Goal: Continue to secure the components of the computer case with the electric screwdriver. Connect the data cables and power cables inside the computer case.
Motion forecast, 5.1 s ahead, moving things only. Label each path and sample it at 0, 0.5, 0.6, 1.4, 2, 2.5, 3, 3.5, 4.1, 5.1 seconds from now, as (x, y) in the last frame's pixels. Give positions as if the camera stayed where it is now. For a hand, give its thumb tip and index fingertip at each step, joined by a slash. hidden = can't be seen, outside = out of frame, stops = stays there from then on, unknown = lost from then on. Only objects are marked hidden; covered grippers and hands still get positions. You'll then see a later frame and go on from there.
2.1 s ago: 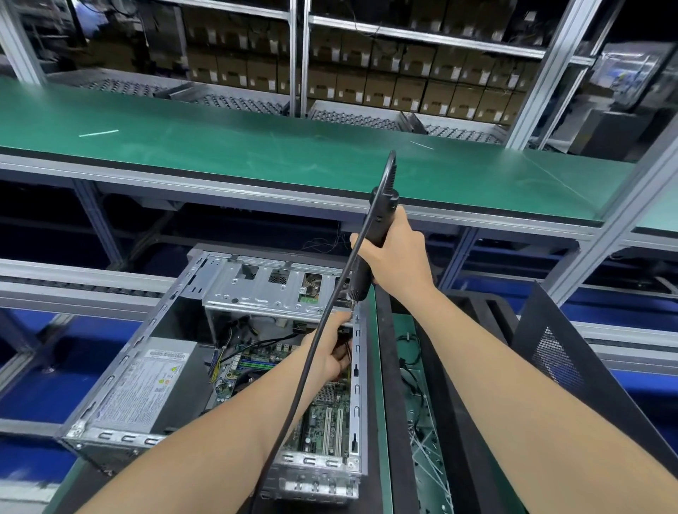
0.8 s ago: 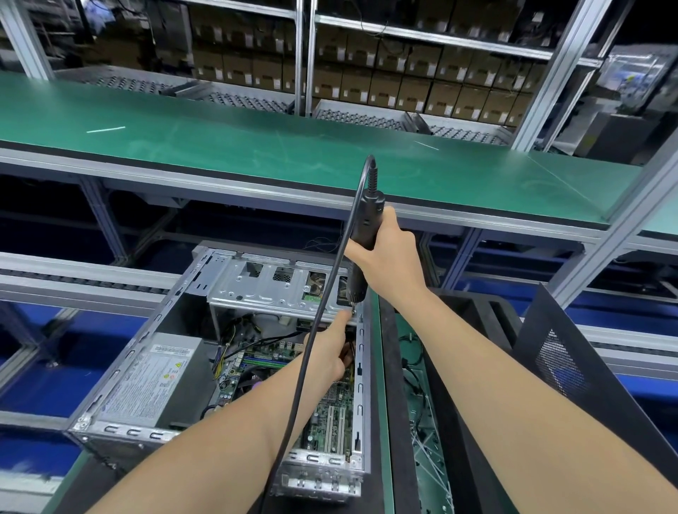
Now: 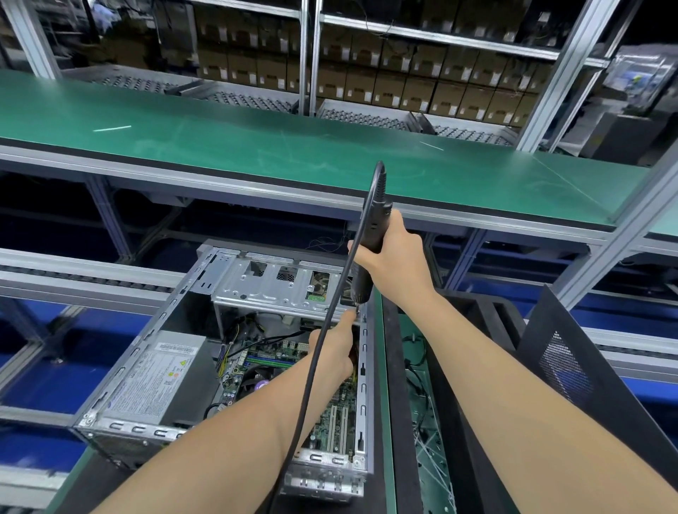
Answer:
black corded electric screwdriver: (370, 248) (370, 247) (369, 240) (334, 321) (163, 425) outside outside outside hidden hidden
left hand: (359, 310)/(341, 331) (336, 307)/(339, 325) (337, 306)/(340, 325) (327, 289)/(345, 298) (182, 376)/(204, 391) outside outside outside outside (415, 427)/(414, 409)
right hand: (351, 242)/(371, 230) (350, 238)/(368, 227) (349, 235)/(369, 224) (347, 323)/(309, 286) (192, 409)/(199, 368) outside outside outside (15, 488)/outside (455, 416)/(445, 393)

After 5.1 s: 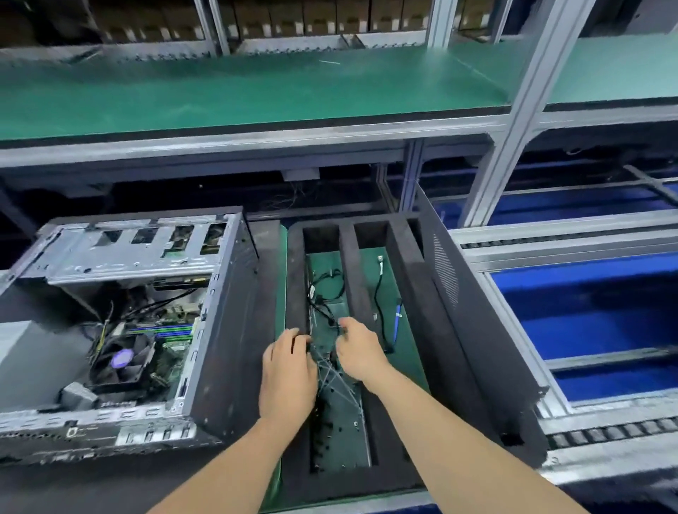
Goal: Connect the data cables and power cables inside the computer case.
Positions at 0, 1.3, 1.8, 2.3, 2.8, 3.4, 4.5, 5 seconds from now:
short black cable with connectors: (324, 294) (323, 158) (175, 135) (144, 173) (137, 199) (114, 217) (193, 254) (195, 278)
left hand: (305, 357)/(306, 341) (306, 139)/(313, 139) (82, 37)/(124, 44) (25, 121)/(48, 111) outside/(13, 131) outside (149, 318)/(119, 319) (116, 290)/(138, 298)
right hand: (344, 337)/(340, 318) (342, 170)/(330, 156) (170, 110)/(161, 106) (78, 235)/(107, 218) (134, 253)/(132, 263) (130, 259)/(114, 261) (141, 193)/(126, 197) (146, 212)/(119, 225)

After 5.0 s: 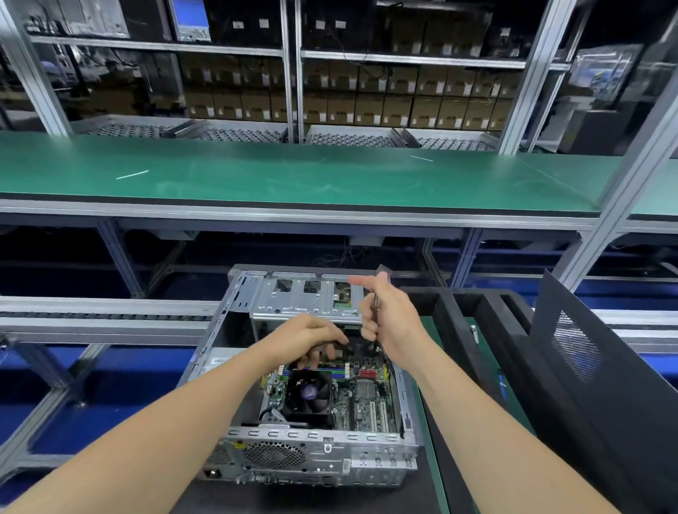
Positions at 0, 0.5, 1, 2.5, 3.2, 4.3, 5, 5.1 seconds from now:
short black cable with connectors: (371, 329) (347, 358) (368, 352) (366, 355) (348, 345) (340, 341) (349, 359) (350, 359)
left hand: (341, 332)/(348, 340) (366, 322)/(360, 335) (374, 329)/(377, 347) (373, 336)/(377, 342) (334, 341)/(339, 350) (305, 361)/(320, 349) (323, 348)/(328, 345) (329, 352)/(334, 345)
right hand: (381, 274)/(352, 281) (357, 340)/(345, 360) (377, 338)/(353, 346) (368, 337)/(361, 342) (355, 369)/(343, 366) (339, 344)/(327, 344) (358, 395)/(364, 378) (365, 398)/(367, 387)

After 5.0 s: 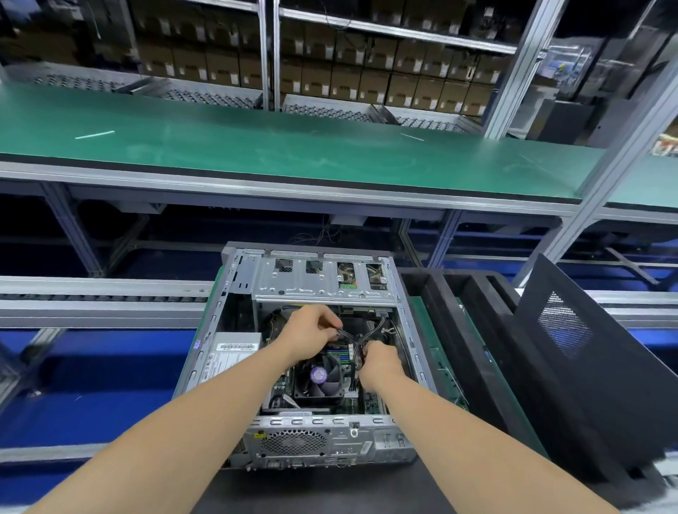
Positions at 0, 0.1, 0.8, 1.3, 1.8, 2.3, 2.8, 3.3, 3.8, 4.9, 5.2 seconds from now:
left hand: (332, 330)/(338, 327) (339, 334)/(345, 327) (316, 310)/(326, 323) (294, 334)/(300, 323) (292, 327)/(291, 323) (290, 341)/(289, 338) (290, 344)/(288, 332) stops
right hand: (366, 376)/(370, 359) (373, 379)/(374, 368) (368, 345)/(363, 344) (344, 333)/(345, 327) (334, 327)/(327, 326) (331, 329)/(327, 325) (327, 333)/(322, 328) (324, 328)/(321, 323) (322, 332)/(318, 326) (328, 334)/(325, 329) (325, 332)/(324, 329)

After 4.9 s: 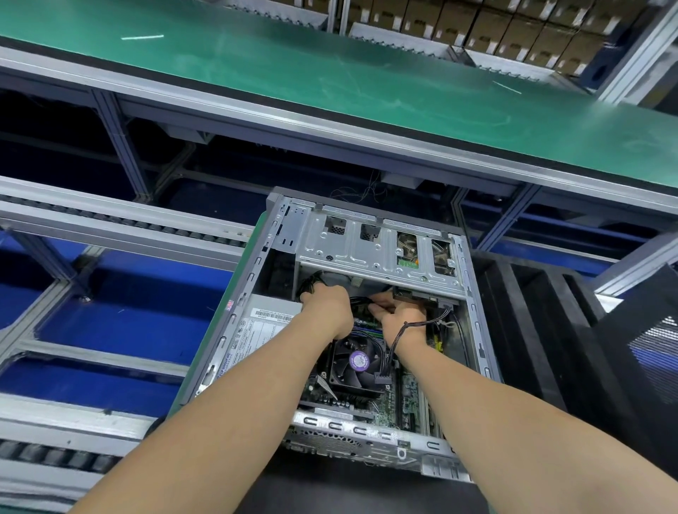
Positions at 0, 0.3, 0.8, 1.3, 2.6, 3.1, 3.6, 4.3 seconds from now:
black and yellow power cable bundle: (358, 301) (358, 302) (359, 304) (359, 304) (337, 279) (363, 289) (366, 283) (366, 282)
left hand: (330, 319)/(332, 302) (331, 320)/(332, 303) (327, 320)/(331, 306) (325, 319)/(332, 310) (329, 317)/(326, 325) (347, 300)/(344, 299) (356, 291)/(362, 300) (362, 300)/(358, 292)
right hand: (372, 311)/(369, 305) (369, 309)/(368, 304) (370, 310)/(369, 304) (371, 309)/(369, 306) (346, 279)/(354, 291) (371, 290)/(373, 306) (380, 295)/(390, 303) (397, 289)/(397, 300)

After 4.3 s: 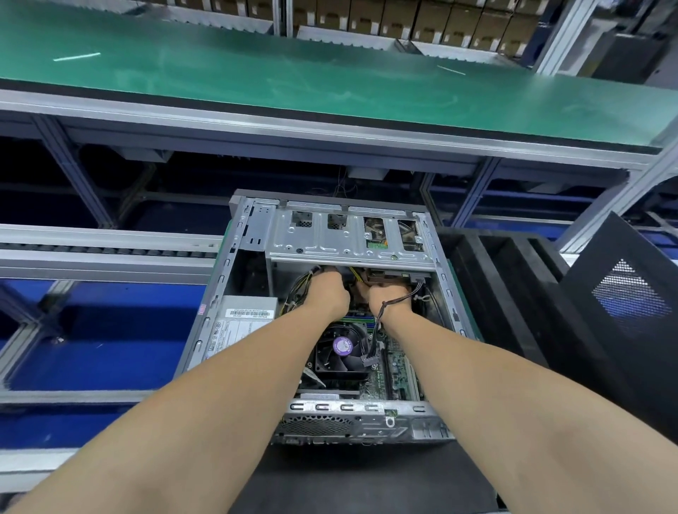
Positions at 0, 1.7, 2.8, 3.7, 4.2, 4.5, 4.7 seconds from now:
left hand: (338, 288)/(334, 282) (321, 317)/(356, 279) (329, 303)/(344, 285) (329, 301)/(346, 285) (332, 314)/(346, 292) unknown
right hand: (372, 273)/(374, 285) (371, 291)/(374, 290) (391, 296)/(377, 293) (391, 297)/(379, 294) (384, 301)/(381, 295) unknown

